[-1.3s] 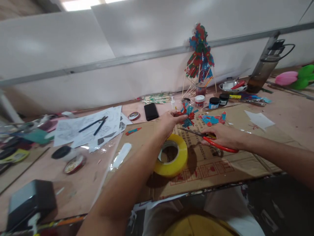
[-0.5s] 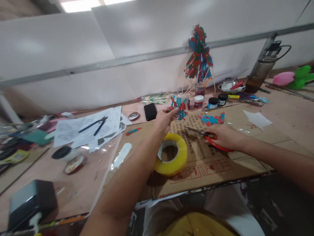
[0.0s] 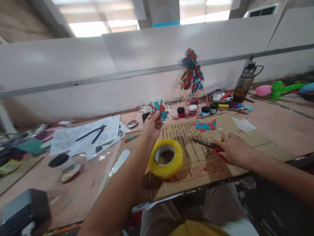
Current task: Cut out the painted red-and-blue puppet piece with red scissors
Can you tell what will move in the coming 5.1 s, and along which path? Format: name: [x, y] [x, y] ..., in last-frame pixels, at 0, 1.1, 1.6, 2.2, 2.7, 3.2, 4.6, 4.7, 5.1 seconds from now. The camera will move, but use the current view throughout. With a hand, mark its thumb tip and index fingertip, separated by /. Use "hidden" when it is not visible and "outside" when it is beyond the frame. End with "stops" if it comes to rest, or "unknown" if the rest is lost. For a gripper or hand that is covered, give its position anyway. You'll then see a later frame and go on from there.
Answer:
red-and-blue painted puppet piece: [158, 110] [137, 119] [163, 127] [172, 124] [165, 125] [171, 133] [152, 123] [154, 123] [155, 123]
scissors with red and yellow handles: [215, 147] [222, 150] [222, 150] [222, 150] [222, 150] [222, 150] [214, 149] [215, 147] [217, 150]
yellow tape roll: [166, 158] [174, 129] stops
left hand: [159, 111]/[156, 114] [139, 119]/[136, 122] [164, 127]/[159, 126] [158, 123]/[167, 129] [169, 129]/[165, 124] [161, 133]/[168, 134] [159, 126]/[153, 125] [161, 127]/[156, 124] [162, 127]/[154, 128]
right hand: [217, 149]/[210, 144] [177, 140]/[172, 134] [180, 128]/[176, 115] [176, 129]/[176, 126] [177, 124]/[173, 126] [175, 125]/[173, 129] [213, 141]/[212, 138] [220, 147]/[218, 143] [222, 154]/[213, 147]

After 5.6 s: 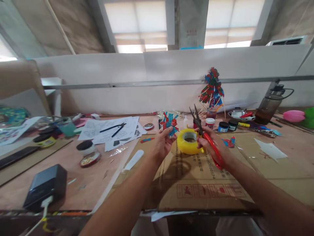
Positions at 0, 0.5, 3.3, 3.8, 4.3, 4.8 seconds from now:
red-and-blue painted puppet piece: [169, 123] [167, 122] [178, 124] stops
scissors with red and yellow handles: [203, 133] [196, 148] [197, 145] stops
left hand: [174, 128]/[168, 128] [170, 125]/[167, 127] [185, 132]/[178, 133] [185, 132]/[180, 136] stops
right hand: [198, 142]/[193, 132] [189, 153]/[186, 146] [192, 146]/[191, 152] [191, 144]/[193, 152] [192, 147]/[191, 154] [194, 147]/[191, 155]

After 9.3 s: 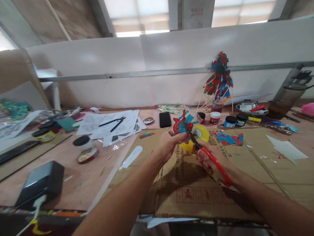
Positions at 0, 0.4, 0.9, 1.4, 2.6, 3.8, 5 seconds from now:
red-and-blue painted puppet piece: [184, 123] [183, 123] [185, 123] [186, 124] [188, 126] [185, 126] [183, 129]
left hand: [188, 134]/[186, 140] [189, 134]/[186, 139] [188, 131]/[186, 135] [188, 132]/[185, 138] [185, 133]/[183, 140] [182, 130]/[176, 132] [185, 133]/[176, 135]

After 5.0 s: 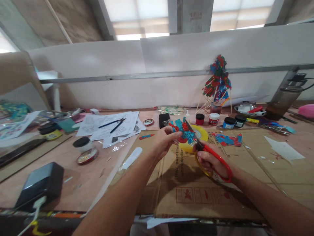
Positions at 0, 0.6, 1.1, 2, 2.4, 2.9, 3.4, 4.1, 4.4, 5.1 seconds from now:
red-and-blue painted puppet piece: [182, 130] [187, 132] [185, 132] [188, 133] [190, 134] [191, 135] [195, 134] [195, 134] [197, 134] [193, 133]
left hand: [184, 133]/[175, 136] [191, 135]/[188, 136] [190, 135]/[188, 136] [193, 136]/[189, 138] [195, 138]/[191, 138] [194, 137]/[192, 138] [190, 134]/[185, 141] [190, 134]/[185, 140] stops
right hand: [195, 154]/[196, 155] [196, 151]/[199, 153] [195, 151]/[198, 153] [195, 151]/[199, 153] [196, 151]/[200, 153] [196, 151]/[199, 152] [197, 150]/[202, 154] [196, 152]/[203, 154] [196, 150]/[201, 152] [197, 151]/[200, 153]

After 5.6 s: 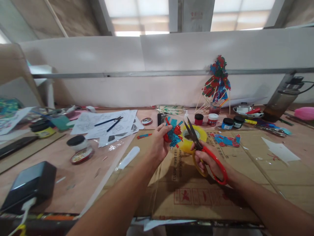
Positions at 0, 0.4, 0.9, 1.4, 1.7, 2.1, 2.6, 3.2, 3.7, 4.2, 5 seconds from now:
red-and-blue painted puppet piece: [173, 132] [176, 131] [178, 132] [180, 133] [180, 133] [180, 133] [183, 134] [188, 135] [188, 136] [185, 135] [185, 137]
left hand: [174, 126]/[169, 127] [179, 125]/[172, 127] [182, 126]/[173, 131] [183, 127]/[173, 131] [184, 127]/[174, 131] [184, 127]/[174, 131] [185, 131]/[179, 133] [190, 134]/[183, 137] [191, 134]/[184, 136] [188, 133]/[182, 133] [188, 134]/[183, 132]
right hand: [194, 152]/[192, 152] [191, 157]/[190, 154] [191, 156]/[189, 154] [192, 155]/[190, 154] [191, 155]/[190, 155] [192, 154]/[192, 156] [193, 151]/[194, 154] [195, 150]/[198, 155] [194, 151]/[198, 154] [193, 152]/[196, 154] [194, 153]/[196, 156]

